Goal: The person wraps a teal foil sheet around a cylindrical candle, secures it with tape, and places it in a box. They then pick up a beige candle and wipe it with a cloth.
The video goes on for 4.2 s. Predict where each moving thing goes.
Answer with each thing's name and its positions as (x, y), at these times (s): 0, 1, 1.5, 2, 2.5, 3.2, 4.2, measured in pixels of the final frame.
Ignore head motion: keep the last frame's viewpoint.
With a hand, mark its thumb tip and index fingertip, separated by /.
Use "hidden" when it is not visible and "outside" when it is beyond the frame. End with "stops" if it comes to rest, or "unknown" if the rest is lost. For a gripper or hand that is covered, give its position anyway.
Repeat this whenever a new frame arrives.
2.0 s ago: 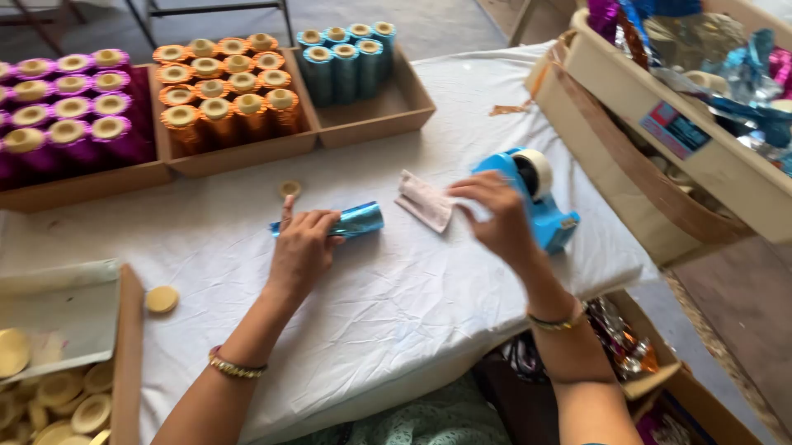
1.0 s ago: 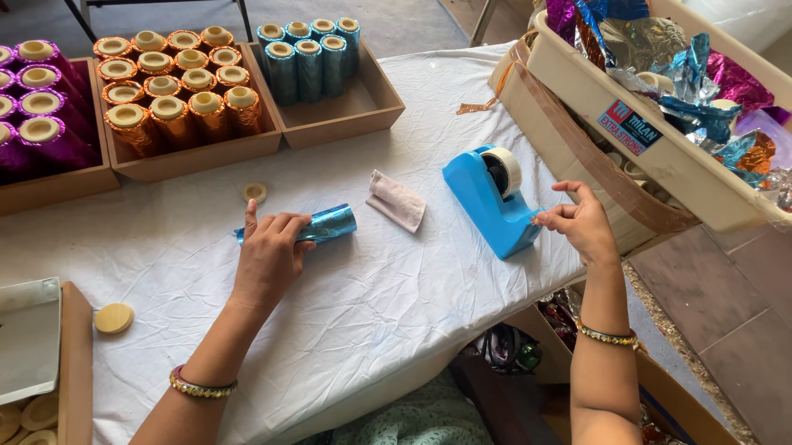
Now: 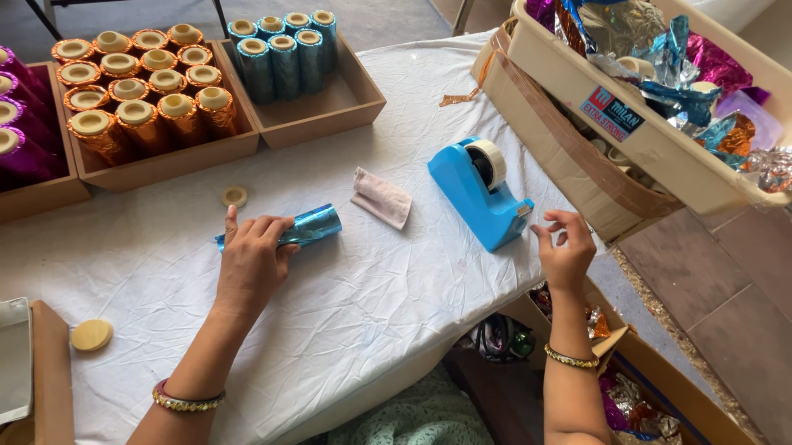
left hand: (297, 248)/(290, 223) (298, 244)/(292, 219) (292, 244)/(287, 221) (292, 248)/(287, 225) (293, 246)/(288, 222) (282, 248)/(256, 203) (288, 226)/(265, 213)
right hand: (535, 225)/(550, 213) (524, 225)/(527, 226) (401, 250)/(404, 249) (303, 225)/(305, 226) (314, 223)/(296, 208) (281, 252)/(254, 200) (285, 255)/(289, 203)

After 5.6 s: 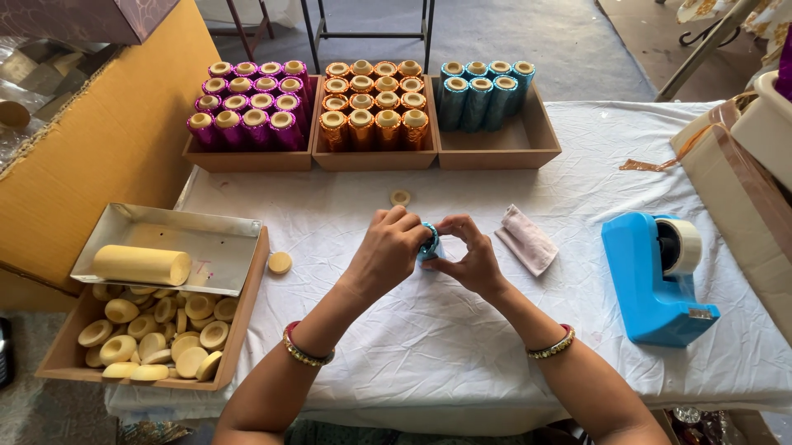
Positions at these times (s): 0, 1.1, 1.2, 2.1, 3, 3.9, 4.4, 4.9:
left hand: (419, 242)/(426, 240) (433, 242)/(442, 217) (432, 240)/(443, 212) (429, 247)/(445, 226) (435, 245)/(450, 218) (439, 253)/(445, 221) (455, 269)/(453, 222) (449, 254)/(453, 220)
right hand: (425, 265)/(442, 227) (433, 254)/(448, 218) (432, 255)/(447, 218) (432, 253)/(450, 216) stops

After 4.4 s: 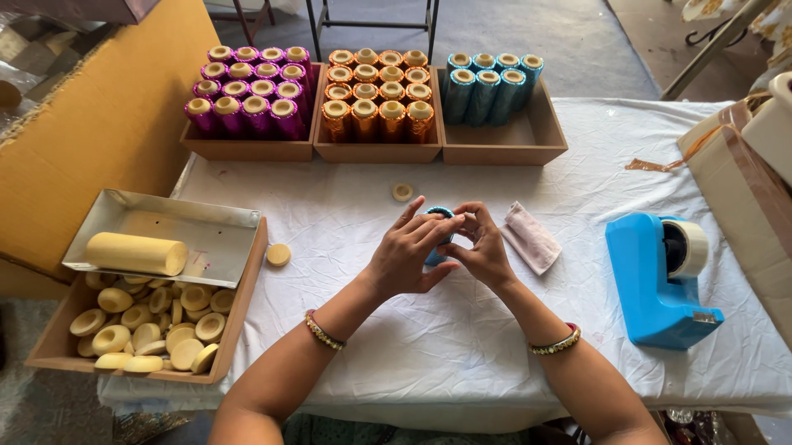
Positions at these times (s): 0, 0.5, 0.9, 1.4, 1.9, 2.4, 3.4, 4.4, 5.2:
teal foil-wrapped cylindrical candle: (437, 236) (436, 237) (448, 221) (455, 184) (464, 182) (464, 183) (471, 168) (466, 162) (466, 162)
small beige candle disc: (402, 192) (402, 192) (402, 192) (402, 192) (402, 192) (400, 195) (403, 200) (441, 213) hidden
pale pink cloth: (532, 237) (532, 237) (532, 237) (532, 237) (532, 237) (532, 237) hidden (456, 229) (455, 228)
left hand: (461, 265)/(460, 217) (454, 250)/(460, 216) (395, 200)/(395, 189) (397, 201)/(396, 202) (407, 216)/(398, 192) (409, 207)/(406, 186) (411, 212)/(407, 192) (452, 218)/(452, 203) (444, 220)/(448, 211)
right hand: (437, 249)/(454, 214) (441, 245)/(454, 212) (449, 233)/(470, 192) (456, 191)/(480, 161) (460, 191)/(477, 160) (458, 194)/(477, 160) (466, 174)/(517, 134) (458, 227)/(452, 201) (451, 223)/(451, 197)

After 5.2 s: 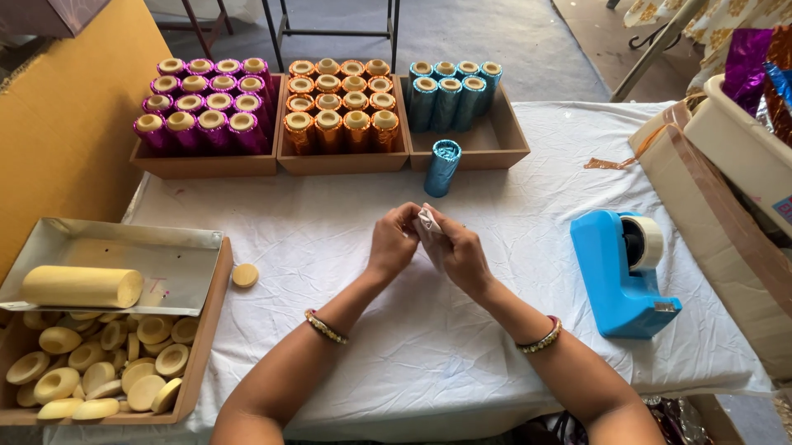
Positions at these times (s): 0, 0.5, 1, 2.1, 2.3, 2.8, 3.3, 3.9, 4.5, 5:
pale pink cloth: (432, 236) (440, 227) (429, 233) (439, 246) (449, 242) (424, 244) (441, 253) (427, 244) (421, 234) (440, 264)
left hand: (421, 228)/(424, 219) (431, 230)/(434, 218) (425, 231)/(426, 220) (429, 233)/(434, 213) (434, 237)/(443, 214) (422, 214)/(431, 235) (434, 223)/(433, 219) (421, 216)/(432, 238) (413, 209)/(423, 229) (422, 217)/(416, 221)
right hand: (428, 231)/(427, 205) (450, 219)/(442, 209) (438, 230)/(433, 220) (437, 230)/(432, 228) (446, 225)/(436, 223) (422, 249)/(431, 248) (439, 230)/(436, 235) (428, 244)/(433, 239) (426, 244)/(422, 237) (428, 245)/(426, 238)

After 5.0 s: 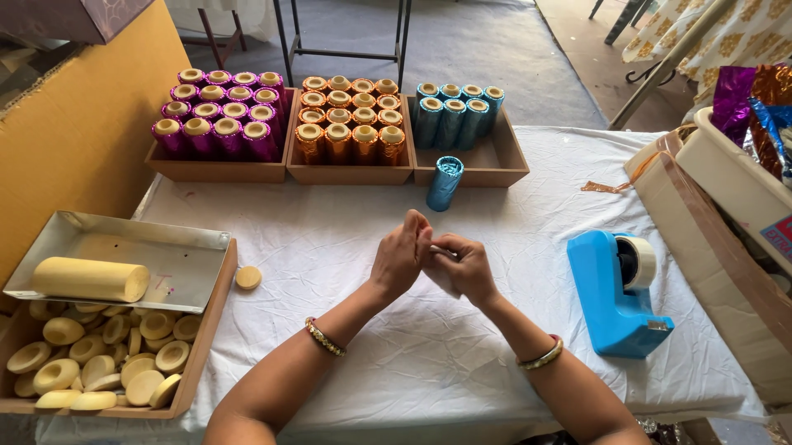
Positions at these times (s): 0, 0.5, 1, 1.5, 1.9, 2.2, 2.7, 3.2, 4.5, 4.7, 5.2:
pale pink cloth: (442, 272) (452, 259) (455, 259) (457, 259) (454, 260) (449, 261) (456, 263) (447, 260) (460, 258) (457, 260) (449, 271)
left hand: (426, 225)/(419, 229) (443, 237)/(443, 217) (443, 235)/(449, 213) (441, 237)/(449, 215) (445, 239)/(449, 223) (440, 226)/(443, 242) (446, 238)/(447, 227) (440, 230)/(443, 249) (444, 236)/(457, 216) (447, 236)/(444, 225) (442, 228)/(446, 236)
right hand: (431, 253)/(429, 246) (443, 242)/(438, 235) (444, 241)/(446, 233) (450, 238)/(444, 233) (440, 246)/(445, 239) (432, 250)/(439, 243) (449, 244)/(444, 237) (432, 256)/(431, 251) (451, 238)/(448, 235) (451, 242)/(448, 240) (435, 255)/(441, 248)

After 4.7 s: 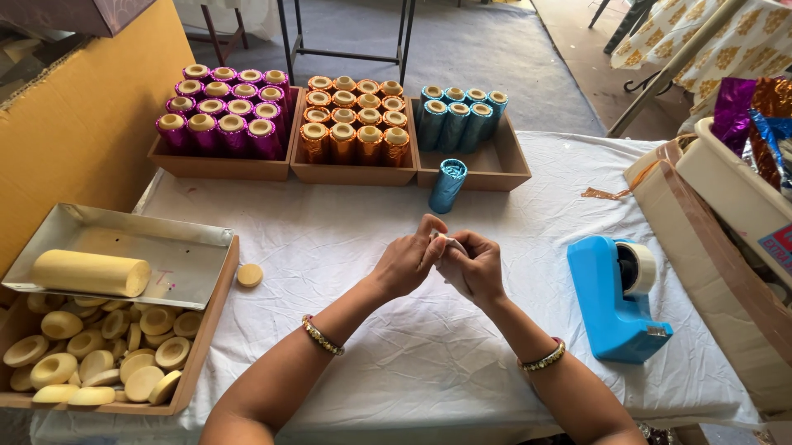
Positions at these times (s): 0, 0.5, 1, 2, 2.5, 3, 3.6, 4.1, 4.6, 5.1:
small beige candle disc: (438, 237) hidden hidden hidden (446, 235) (444, 237) (443, 239) (436, 254) hidden hidden
pale pink cloth: (453, 265) (445, 275) (452, 266) (444, 269) (459, 258) (436, 262) (460, 259) (444, 259) (426, 240) (410, 239)
left hand: (445, 240)/(442, 229) (441, 231)/(444, 240) (445, 236)/(461, 227) (439, 233)/(439, 253) (443, 239)/(455, 226) (441, 235)/(452, 251) (447, 254)/(453, 230) (432, 241)/(450, 253) (437, 244)/(441, 230) (418, 238)/(424, 223)
right hand: (448, 246)/(445, 244) (431, 259)/(438, 252) (447, 246)/(446, 246) (432, 260)/(437, 260) (455, 239)/(455, 236) (427, 262)/(433, 259) (455, 240)/(453, 239) (441, 259)/(443, 257) (440, 247)/(425, 240) (432, 249)/(419, 236)

